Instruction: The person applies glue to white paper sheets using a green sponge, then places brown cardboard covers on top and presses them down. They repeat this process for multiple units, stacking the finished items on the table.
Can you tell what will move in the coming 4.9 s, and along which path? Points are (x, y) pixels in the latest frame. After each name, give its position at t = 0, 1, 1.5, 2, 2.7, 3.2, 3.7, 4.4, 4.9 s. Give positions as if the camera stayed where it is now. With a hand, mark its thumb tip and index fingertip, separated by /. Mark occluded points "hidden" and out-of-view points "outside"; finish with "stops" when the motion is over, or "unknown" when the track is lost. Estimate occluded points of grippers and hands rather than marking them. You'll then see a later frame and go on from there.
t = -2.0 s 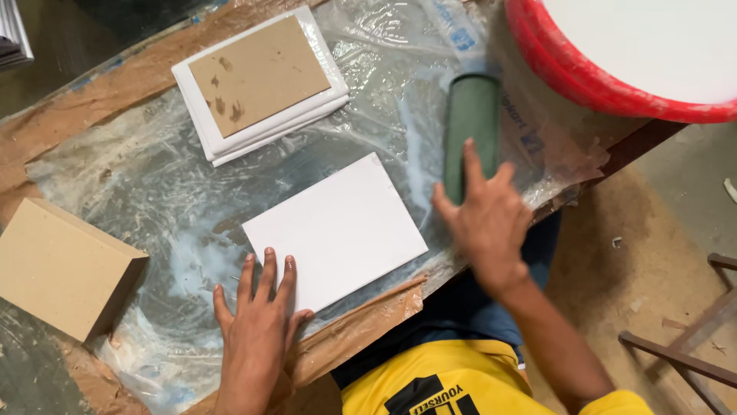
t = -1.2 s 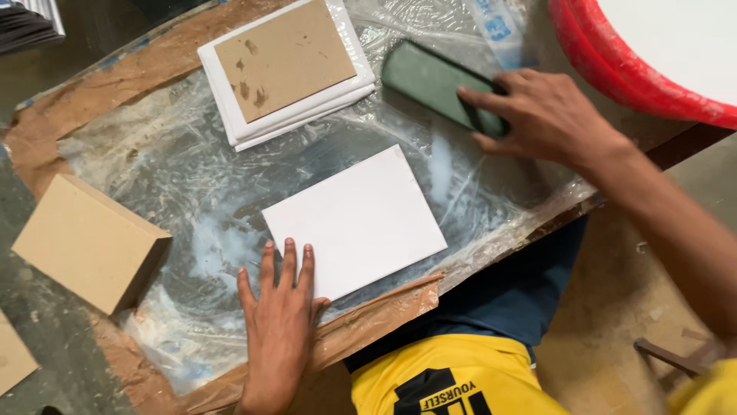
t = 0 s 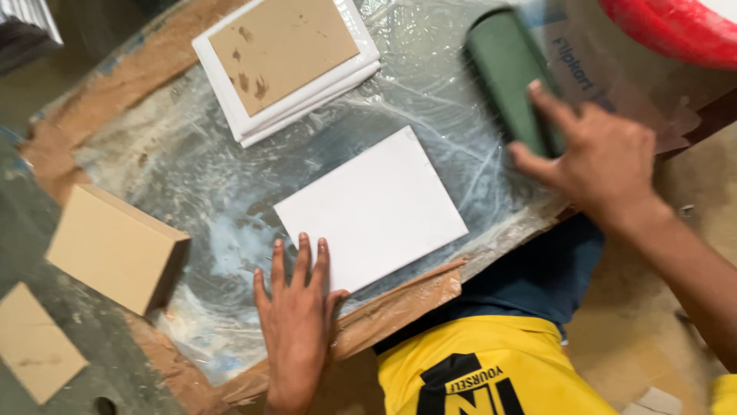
green scrub brush: (516, 83) outside outside outside (512, 76) (411, 177) (388, 172) (491, 85) (511, 78)
left hand: (346, 293)/(324, 237) (354, 280)/(329, 230) (347, 269)/(322, 221) (344, 275)/(322, 229) (347, 287)/(314, 243) (347, 290)/(324, 252) (513, 256)/(492, 228) (172, 276)/(151, 289) (119, 233)/(108, 247)
right hand: (507, 160)/(527, 93) outside outside (555, 59)/outside (495, 123)/(508, 64) (401, 236)/(385, 169) (387, 232)/(389, 146) (484, 136)/(491, 93) (500, 249)/(497, 230)

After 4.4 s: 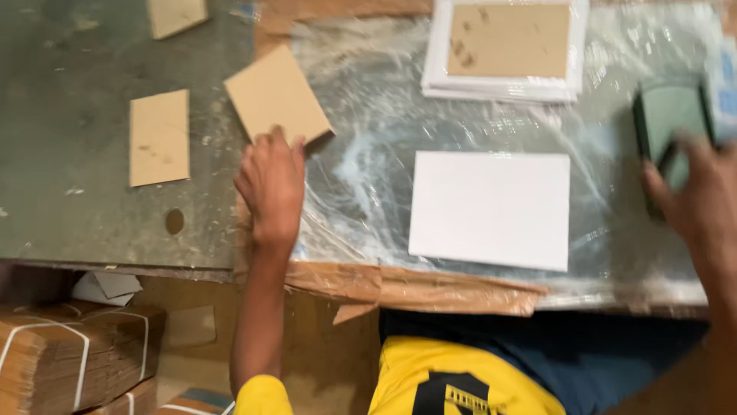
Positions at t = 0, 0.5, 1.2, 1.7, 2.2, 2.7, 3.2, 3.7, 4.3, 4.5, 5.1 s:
green scrub brush: (675, 141) (701, 142) stops
brown cardboard cover: (278, 100) (278, 100) (284, 91) (281, 74) (499, 188) (492, 184) (496, 192) (497, 199) stops
left hand: (313, 149)/(290, 151) (286, 97)/(270, 104) (325, 115)/(295, 119) (273, 122)/(270, 102) (446, 234)/(466, 211) (439, 236)/(464, 207) (440, 237)/(464, 213) (457, 188)/(424, 150) (463, 192)/(431, 155) (458, 189)/(432, 161) (459, 190)/(428, 153)
right hand: (646, 180)/(679, 144) (621, 279)/(628, 261) (581, 270)/(581, 259) (586, 275)/(583, 259) (557, 237)/(574, 196) (550, 225)/(558, 195) (561, 227)/(563, 206) (493, 226)/(501, 200) (498, 233)/(506, 207) stops

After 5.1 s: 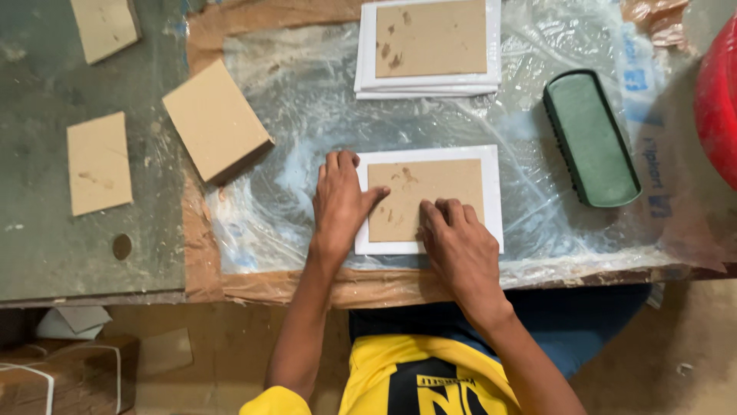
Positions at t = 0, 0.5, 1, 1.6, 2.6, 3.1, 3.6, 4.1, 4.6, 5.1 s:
green scrub brush: (592, 138) (592, 138) (592, 138) (592, 138) (592, 138) (592, 138) (592, 138) (610, 125) (402, 174) (548, 167)
white paper sheet: (427, 199) (427, 199) (427, 199) (427, 199) (434, 203) (422, 201) (434, 26) (448, 31) stops
brown cardboard cover: (425, 201) (425, 201) (425, 201) (425, 201) (431, 203) (416, 199) (432, 24) (447, 29) stops
left hand: (388, 190)/(356, 155) (387, 188)/(355, 154) (381, 183)/(351, 152) (376, 178)/(352, 168) (396, 231)/(360, 167) (377, 221)/(357, 161) (393, 61)/(367, 44) (380, 226)/(378, 173) (376, 226)/(373, 182) (517, 274)/(532, 241)
right hand: (426, 229)/(427, 201) (425, 227)/(427, 201) (424, 228)/(424, 201) (420, 225)/(420, 199) (425, 254)/(429, 233) (507, 231)/(494, 210) (478, 62)/(507, 3) (583, 172)/(610, 113) (400, 220)/(405, 157) (512, 198)/(557, 148)

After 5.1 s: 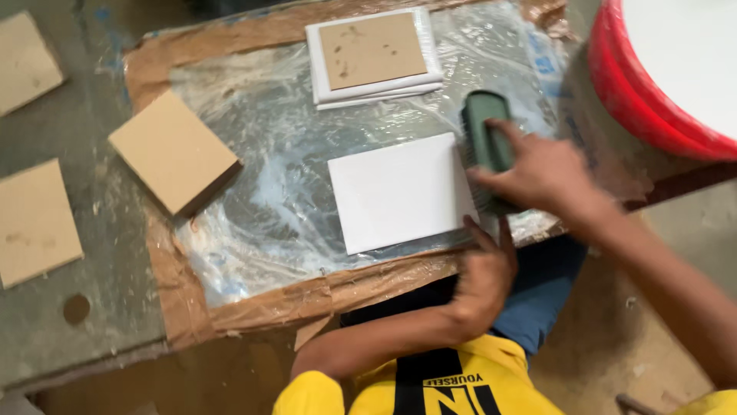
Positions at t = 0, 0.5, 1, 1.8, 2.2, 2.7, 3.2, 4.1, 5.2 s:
green scrub brush: (491, 148) (324, 196) (521, 95) (549, 67) stops
brown cardboard cover: (173, 152) (173, 152) (154, 145) (403, 169) (403, 170) (415, 168) (409, 157) stops
left hand: (491, 247)/(496, 213) (491, 276)/(486, 251) (236, 146)/(202, 162) (367, 212)/(380, 183) (368, 216)/(387, 184) (386, 207)/(394, 181) (375, 164)/(347, 140) (366, 166)/(333, 142) (360, 163)/(324, 141)
right hand: (471, 177)/(496, 126) (322, 225)/(330, 167) (489, 145)/(502, 113) (468, 177)/(458, 156) (455, 177)/(451, 153) (474, 175)/(462, 162) (416, 194)/(411, 164) (407, 185)/(405, 162) (405, 183)/(401, 161)

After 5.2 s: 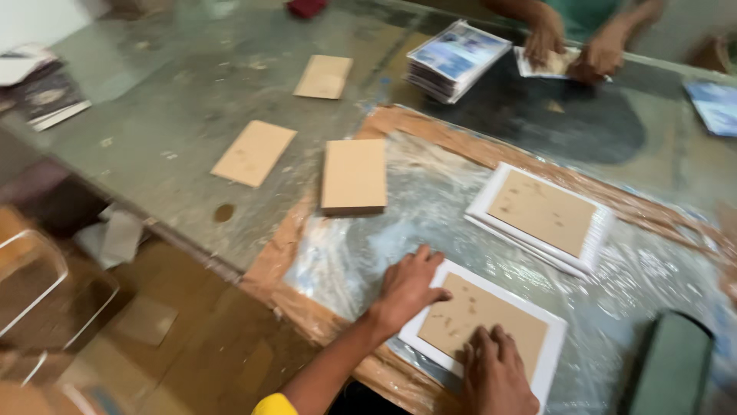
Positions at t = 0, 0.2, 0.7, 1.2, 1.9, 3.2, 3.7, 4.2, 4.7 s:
left hand: (452, 301)/(442, 262) (460, 300)/(451, 265) (474, 304)/(469, 257) (475, 303)/(469, 264) (472, 301)/(466, 256) (462, 276)/(452, 265) (463, 278)/(459, 277) (465, 294)/(459, 269) (469, 293)/(461, 259)
right hand: (470, 351)/(483, 332) (477, 353)/(491, 334) (486, 356)/(505, 336) (486, 356)/(506, 335) (478, 349)/(497, 327) (479, 345)/(495, 322) (481, 353)/(503, 326) (487, 348)/(507, 325) (486, 349)/(508, 327)

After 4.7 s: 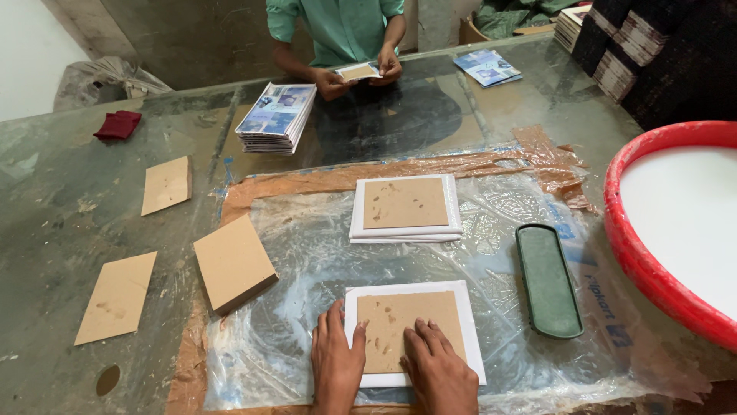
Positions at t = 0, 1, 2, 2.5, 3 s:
white paper sheet: (412, 333) (412, 333) (406, 333) (407, 331) (403, 200)
brown cardboard cover: (410, 332) (410, 332) (402, 329) (402, 327) (405, 199)
left hand: (362, 324)/(339, 300) (350, 342)/(334, 315) (374, 361)/(347, 304) (368, 356)/(349, 295) (380, 225)/(354, 194)
right hand: (405, 360)/(409, 328) (403, 365)/(407, 334) (439, 409)/(439, 383) (453, 359)/(474, 313) (436, 217)/(453, 181)

